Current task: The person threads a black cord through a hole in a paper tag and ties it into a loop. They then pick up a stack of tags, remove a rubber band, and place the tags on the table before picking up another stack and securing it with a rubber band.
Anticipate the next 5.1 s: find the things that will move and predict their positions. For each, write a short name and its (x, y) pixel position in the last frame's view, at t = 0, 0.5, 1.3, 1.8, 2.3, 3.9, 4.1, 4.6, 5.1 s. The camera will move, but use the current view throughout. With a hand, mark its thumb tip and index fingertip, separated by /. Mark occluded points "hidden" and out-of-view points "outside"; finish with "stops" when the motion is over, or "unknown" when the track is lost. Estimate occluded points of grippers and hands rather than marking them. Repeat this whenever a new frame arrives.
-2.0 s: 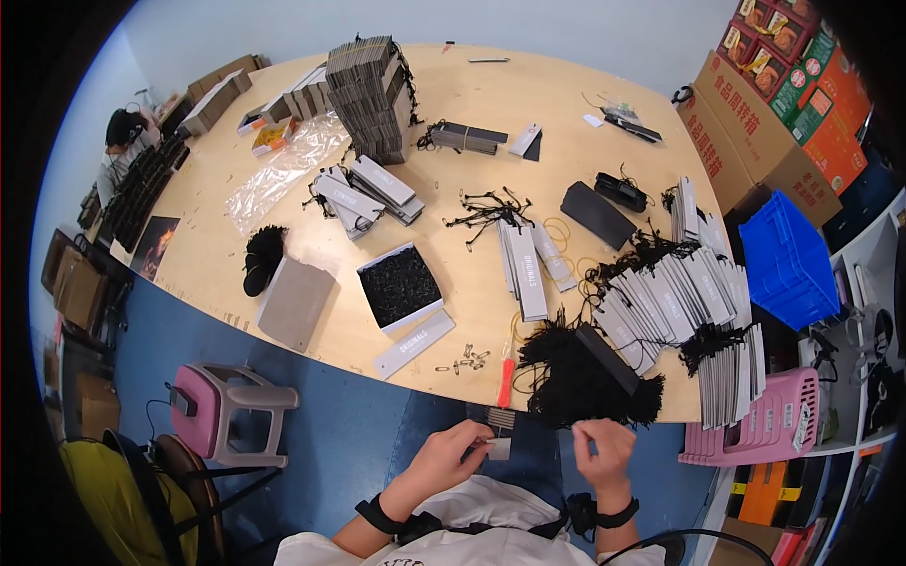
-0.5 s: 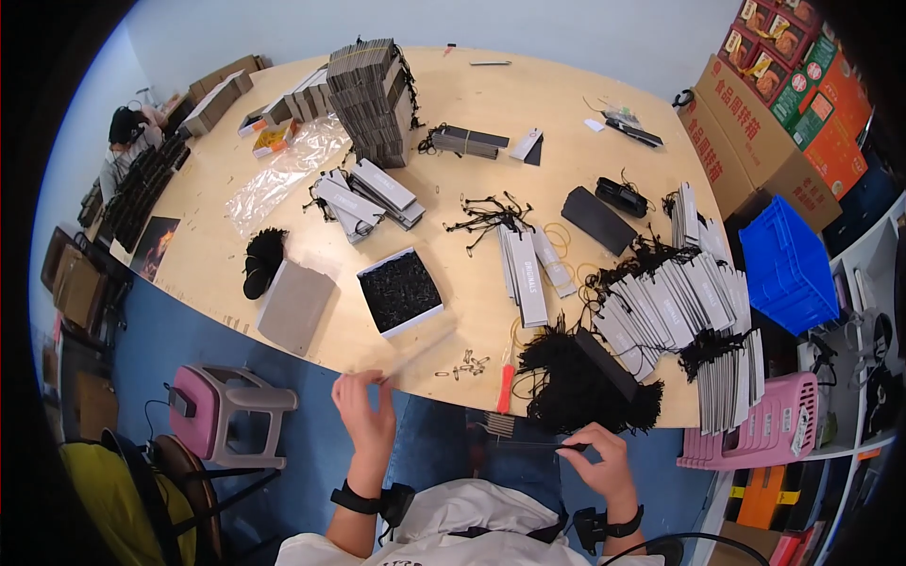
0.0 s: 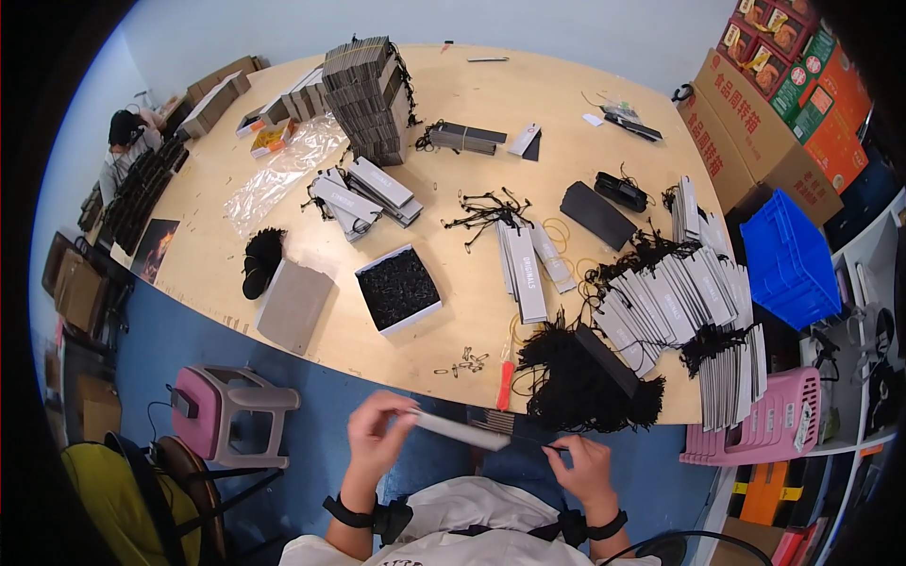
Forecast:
white printed paper tag: (460, 430) (498, 458) hidden hidden hidden hidden hidden hidden hidden
black paper tag: (606, 359) (606, 359) (608, 363) (620, 360) (545, 424) (535, 430) (526, 451) (527, 448) (505, 424)
light grey paper tag: hidden hidden hidden (315, 313) (314, 312) (314, 316) (324, 317) (409, 402) (493, 445)
left hand: (412, 414)/(408, 404) (485, 446)/(504, 435) (484, 437)/(486, 420) (346, 378)/(335, 358) (312, 360)/(303, 339) (306, 349)/(302, 340) (308, 348)/(304, 350) (361, 392)/(359, 394) (489, 451)/(496, 422)
right hand: (547, 449)/(559, 446) (537, 446)/(546, 444) (617, 380)/(635, 367) (622, 383)/(644, 375) (551, 445)/(572, 425) (548, 450)/(565, 432) (544, 463)/(551, 451) (541, 451)/(550, 452) (520, 441)/(530, 443)

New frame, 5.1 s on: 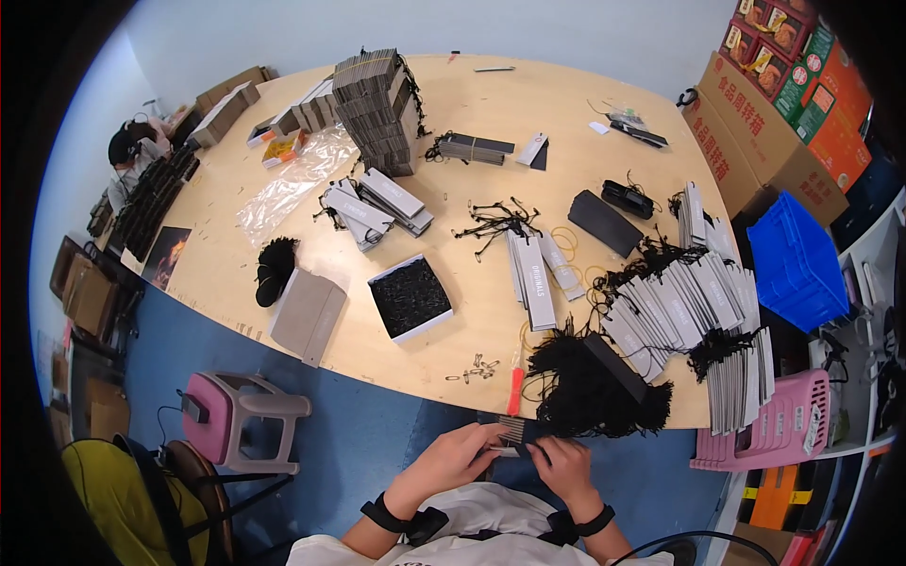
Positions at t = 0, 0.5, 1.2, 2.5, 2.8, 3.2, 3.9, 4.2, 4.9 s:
black paper tag: (614, 368) (614, 368) (614, 368) (617, 368) (617, 368) (617, 368) (617, 369) (616, 368) (537, 454)
light grey paper tag: hidden hidden hidden (325, 325) (326, 323) (325, 323) (326, 325) (326, 330) (386, 385)
left hand: (499, 456)/(505, 428) (499, 455)/(503, 413) (497, 450)/(501, 408) (327, 374)/(312, 347) (323, 373)/(307, 346) (323, 373)/(308, 346) (315, 366)/(307, 371) (313, 371)/(310, 376) (333, 400)/(326, 395)
right hand: (530, 447)/(539, 448) (518, 452)/(528, 452) (518, 450)/(527, 452) (623, 383)/(639, 377) (622, 382)/(637, 376) unknown

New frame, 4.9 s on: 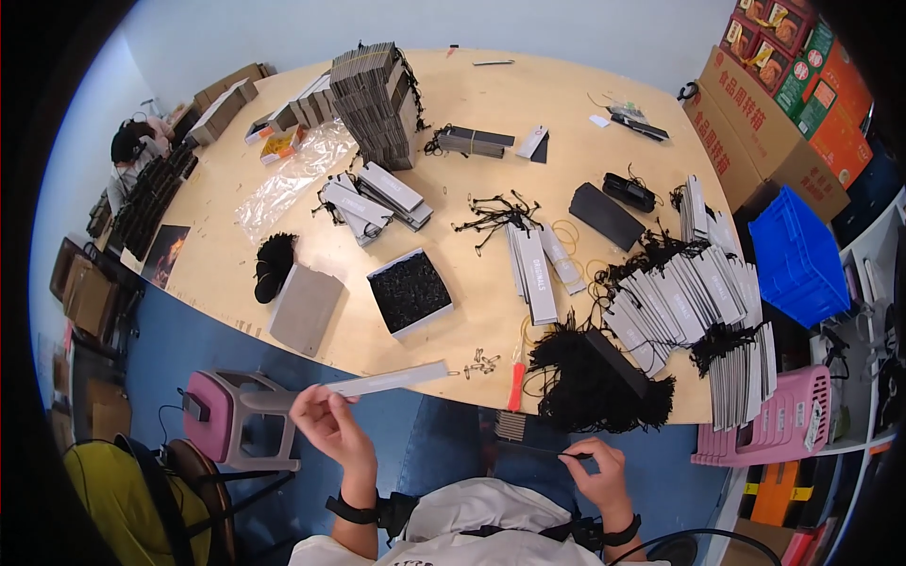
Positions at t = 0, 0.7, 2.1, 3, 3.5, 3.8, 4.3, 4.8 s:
black paper tag: (538, 450) (518, 433) hidden hidden hidden hidden hidden hidden
light grey paper tag: (385, 381) (510, 453) hidden hidden hidden hidden hidden hidden
thin black cord: hidden hidden hidden (595, 354) (520, 414) (519, 416) (518, 417) (523, 426)
small safety pin: hidden hidden hidden (440, 361) (496, 410) (510, 414) (511, 417) (520, 427)
left hand: (333, 396)/(325, 391) (497, 449)/(498, 440) (472, 430)/(470, 415) (449, 373)/(443, 370) (485, 407)/(484, 403) (504, 419)/(499, 413) (508, 424)/(500, 415) (515, 433)/(516, 421)
right hand: (560, 458)/(570, 454) (528, 445)/(537, 442) (542, 440)/(556, 438) (613, 349)/(609, 338) (527, 419)/(525, 401) (520, 430)/(525, 409) (518, 426)/(526, 409) (526, 429)/(530, 423)

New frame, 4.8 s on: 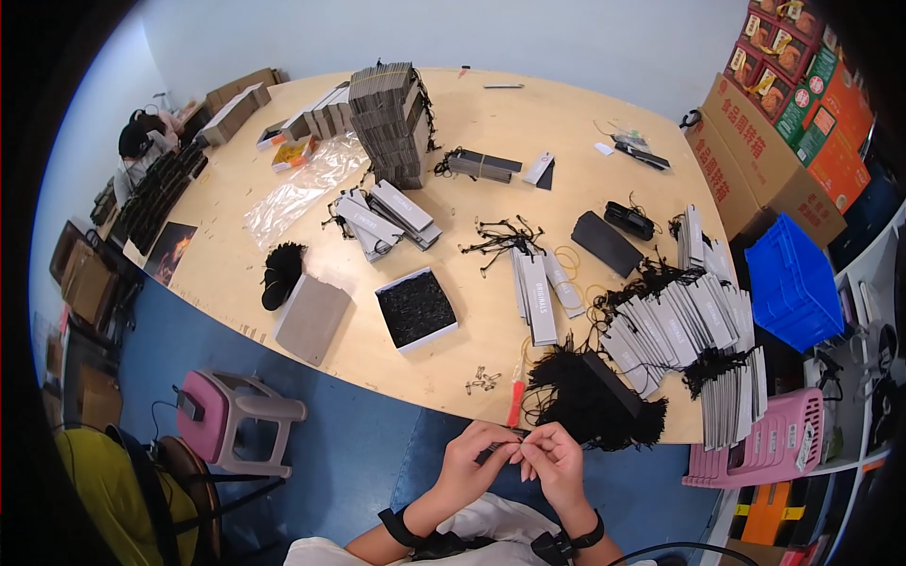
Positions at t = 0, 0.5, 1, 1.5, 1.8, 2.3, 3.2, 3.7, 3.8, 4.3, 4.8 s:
thin black cord: (520, 441) (521, 443) (444, 403) (522, 437) (516, 456) (507, 450) (517, 445) (520, 446) (520, 446) (515, 458) (529, 447)
small safety pin: (517, 443) (518, 445) (420, 388) (505, 456) hidden hidden hidden hidden hidden hidden hidden
left hand: (512, 448)/(514, 437) (514, 450)/(516, 443) (425, 396)/(422, 395) (496, 455)/(494, 453) (508, 458)/(513, 453) (492, 439)/(492, 435) (507, 447)/(511, 440) (513, 455)/(518, 446) (515, 456)/(520, 447) (510, 466)/(515, 456) (511, 463)/(522, 448)
right hand: (523, 444)/(526, 440) (523, 446)/(527, 442) (565, 483)/(556, 477) (542, 430)/(539, 421) (527, 446)/(534, 440) (513, 468)/(521, 463) (524, 443)/(528, 437) (524, 445)/(527, 442) (526, 445)/(528, 442) (518, 465)/(524, 456) (532, 447)/(535, 443)

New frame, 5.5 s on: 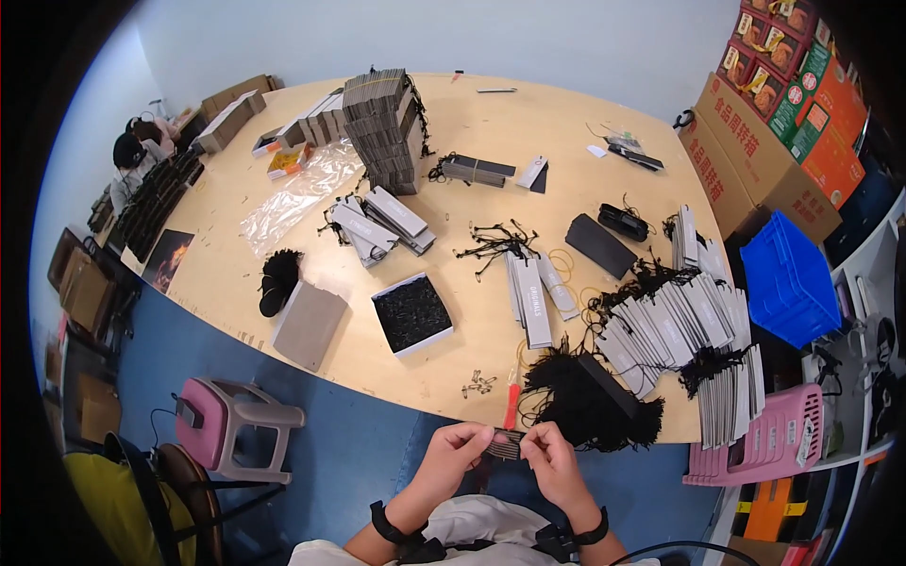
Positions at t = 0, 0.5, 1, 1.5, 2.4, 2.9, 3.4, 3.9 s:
left hand: (490, 433)/(500, 440) (506, 452)/(510, 453) stops

